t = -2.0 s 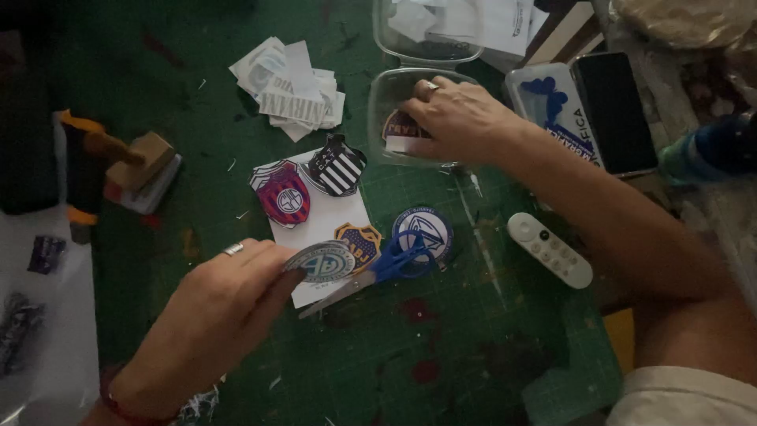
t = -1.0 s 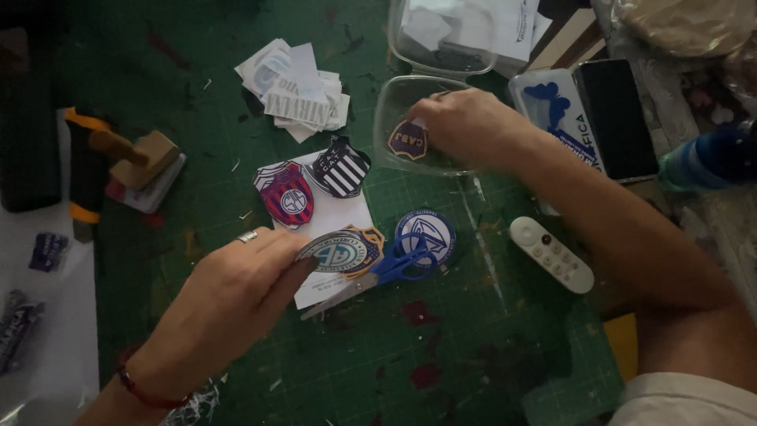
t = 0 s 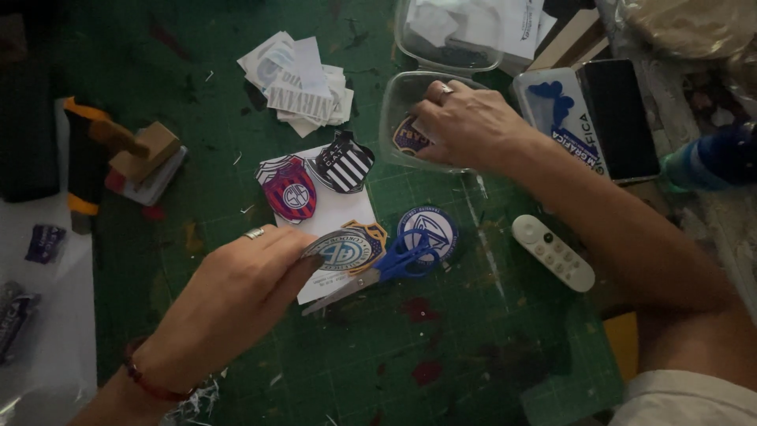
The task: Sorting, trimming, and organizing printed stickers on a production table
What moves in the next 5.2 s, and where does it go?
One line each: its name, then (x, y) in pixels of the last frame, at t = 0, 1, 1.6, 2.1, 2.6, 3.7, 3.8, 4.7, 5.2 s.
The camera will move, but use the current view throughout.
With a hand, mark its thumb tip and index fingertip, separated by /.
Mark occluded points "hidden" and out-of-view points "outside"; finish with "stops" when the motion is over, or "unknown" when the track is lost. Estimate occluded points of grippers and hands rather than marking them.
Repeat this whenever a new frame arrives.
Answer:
round light-blue CAB sticker: (341, 250) (366, 157) (439, 145) (439, 145) (439, 145) hidden hidden hidden hidden
single blue and yellow CABJ sticker: (410, 136) (439, 77) (523, 157) (422, 232) (379, 377) (369, 400) (368, 396) (367, 403) (370, 403)
round navy and white pennant sticker: (427, 235) (427, 235) (427, 235) (427, 235) (427, 235) (422, 125) (421, 130) hidden hidden
small white paper strip: (438, 132) (416, 144) (416, 144) (416, 144) (416, 144) hidden hidden hidden hidden
left hand: (318, 265)/(322, 249) (346, 166)/(349, 155) (432, 110)/(446, 93) (423, 246)/(422, 246) (351, 392)/(363, 381) (354, 410)/(371, 397) (351, 407)/(369, 394) (347, 412)/(366, 403) (352, 412)/(367, 402)
right hand: (417, 156)/(411, 105) (450, 97)/(437, 81) (513, 194)/(526, 148) (428, 241)/(436, 217) (438, 235)/(444, 185) (428, 103)/(428, 85) (426, 111)/(428, 90) (362, 179)/(320, 130) (354, 165)/(331, 137)

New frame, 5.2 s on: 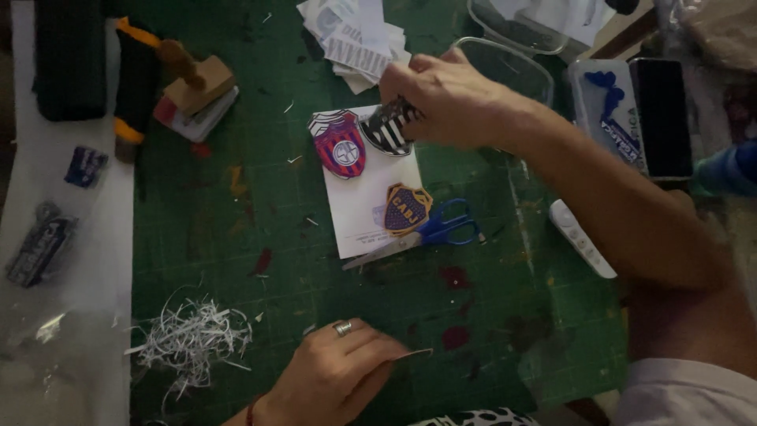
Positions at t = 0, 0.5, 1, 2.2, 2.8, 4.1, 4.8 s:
black-topped striped CACC shield sticker: (392, 121) (500, 74) (474, 95) (474, 95) (474, 95) (474, 95) hidden
red and blue striped shield stickers: (339, 146) (339, 146) (339, 146) (339, 146) (333, 154) (370, 131) (505, 67)
right hand: (405, 128)/(387, 95) (508, 92)/(511, 48) (480, 87)/(481, 58) (356, 166)/(331, 103) (343, 162)/(319, 119) (374, 130)/(380, 120) (513, 71)/(510, 65)

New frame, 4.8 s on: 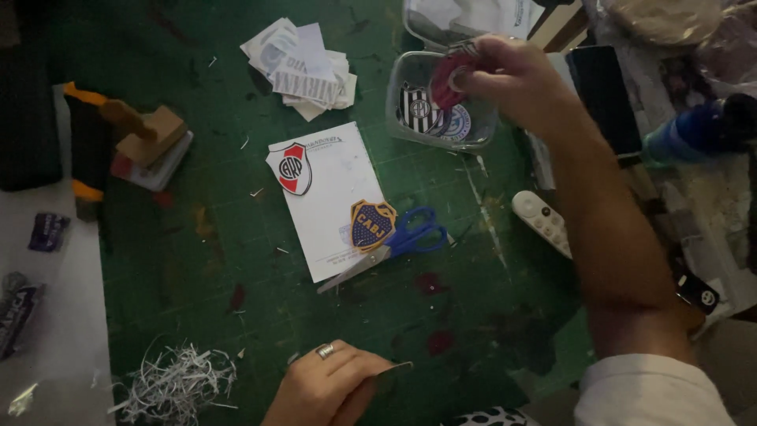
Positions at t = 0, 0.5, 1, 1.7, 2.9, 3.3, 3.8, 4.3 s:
red and blue striped shield stickers: (451, 79) (460, 116) (458, 120) (460, 125) (469, 129) (470, 129) (463, 137) (477, 126)
right hand: (458, 82)/(455, 77) (463, 120)/(460, 69) (459, 138)/(455, 92) (453, 144)/(456, 108) (480, 113)/(466, 105) (477, 119)/(472, 111) (465, 151)/(448, 121) (482, 121)/(469, 114)

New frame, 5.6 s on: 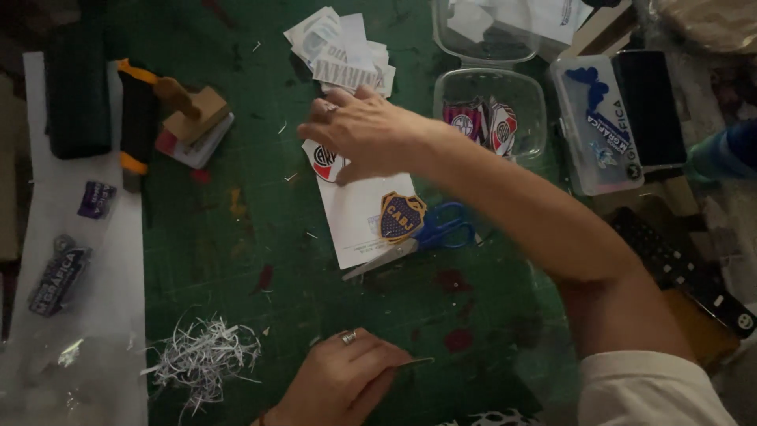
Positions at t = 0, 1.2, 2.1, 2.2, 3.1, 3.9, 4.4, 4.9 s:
single blue and yellow CABJ sticker: (415, 362) (416, 359) (415, 363) (415, 366) (412, 357) (351, 301) (372, 299) (368, 297)
red and white River Plate shield sticker: (323, 159) hidden (501, 132) stops
stack of blue and yellow CABJ stickers: (401, 217) (401, 217) (404, 219) (410, 209) (467, 127) stops
blue-handled scissors: (416, 243) (416, 243) (416, 243) (416, 243) (416, 243) (435, 238) (436, 205) (381, 266)
left hand: (395, 369)/(412, 356) (397, 365)/(414, 358) (395, 372)/(414, 362) (398, 371)/(414, 364) (392, 365)/(409, 359) (342, 318)/(356, 309) (365, 307)/(358, 304) (366, 307)/(357, 299)
right hand: (335, 183)/(300, 131) (471, 150)/(464, 133) (430, 216)/(394, 192) (423, 205)/(402, 196) (488, 87)/(463, 61) (471, 250)/(458, 228) (452, 233)/(459, 191) (410, 285)/(397, 253)

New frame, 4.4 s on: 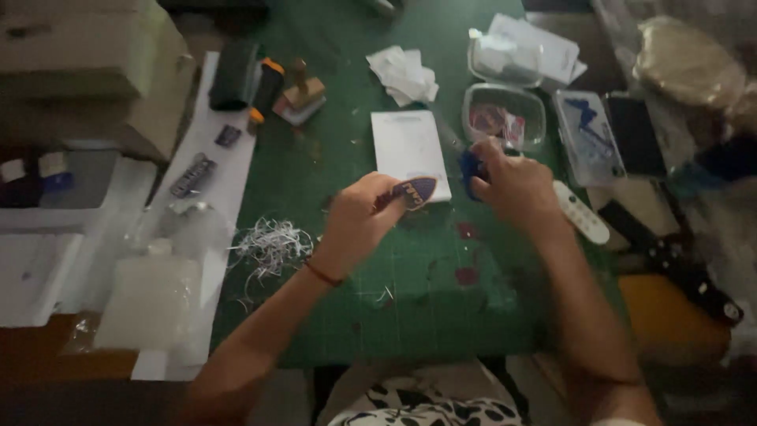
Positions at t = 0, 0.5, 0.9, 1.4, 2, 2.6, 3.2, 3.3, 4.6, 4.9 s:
single blue and yellow CABJ sticker: (413, 193) (407, 206) (407, 200) (381, 180) (378, 180) (378, 181) (372, 176) (372, 176) (377, 178) (381, 185)
blue-handled scissors: (464, 157) (420, 187) (432, 191) (420, 218) stops
left hand: (407, 198)/(402, 196) (404, 214)/(399, 206) (407, 209)/(408, 214) (383, 191)/(386, 192) (379, 193)/(381, 193) (382, 192)/(383, 192) (375, 189)/(377, 192) (375, 188)/(377, 190) (377, 196)/(379, 196) (382, 199)/(384, 202)
right hand: (474, 185)/(482, 154) (437, 214)/(433, 180) (438, 221)/(438, 187) (407, 263)/(410, 218) (411, 258)/(406, 229) (412, 256)/(405, 229) (409, 253)/(407, 232) (408, 252)/(406, 233) stops

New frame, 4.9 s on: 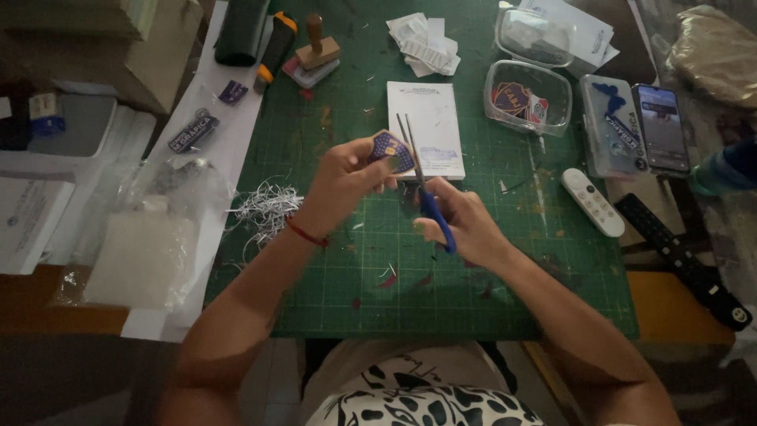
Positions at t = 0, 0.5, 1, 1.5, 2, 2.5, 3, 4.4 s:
single blue and yellow CABJ sticker: (392, 151) (390, 156) (389, 154) (388, 154) (390, 165) (391, 168) (391, 175) (392, 184)
left hand: (392, 167)/(393, 170) (394, 169)/(389, 175) (392, 168)/(389, 173) (387, 157)/(391, 167) (387, 165)/(390, 175) (392, 163)/(391, 178) (397, 174)/(400, 183) (399, 179)/(401, 191)
right hand: (410, 229)/(416, 211) (410, 232)/(417, 214) (410, 229)/(417, 216) (410, 229)/(417, 218) (410, 234)/(414, 220) (409, 235)/(416, 223) (408, 239)/(420, 228) (408, 242)/(422, 233)

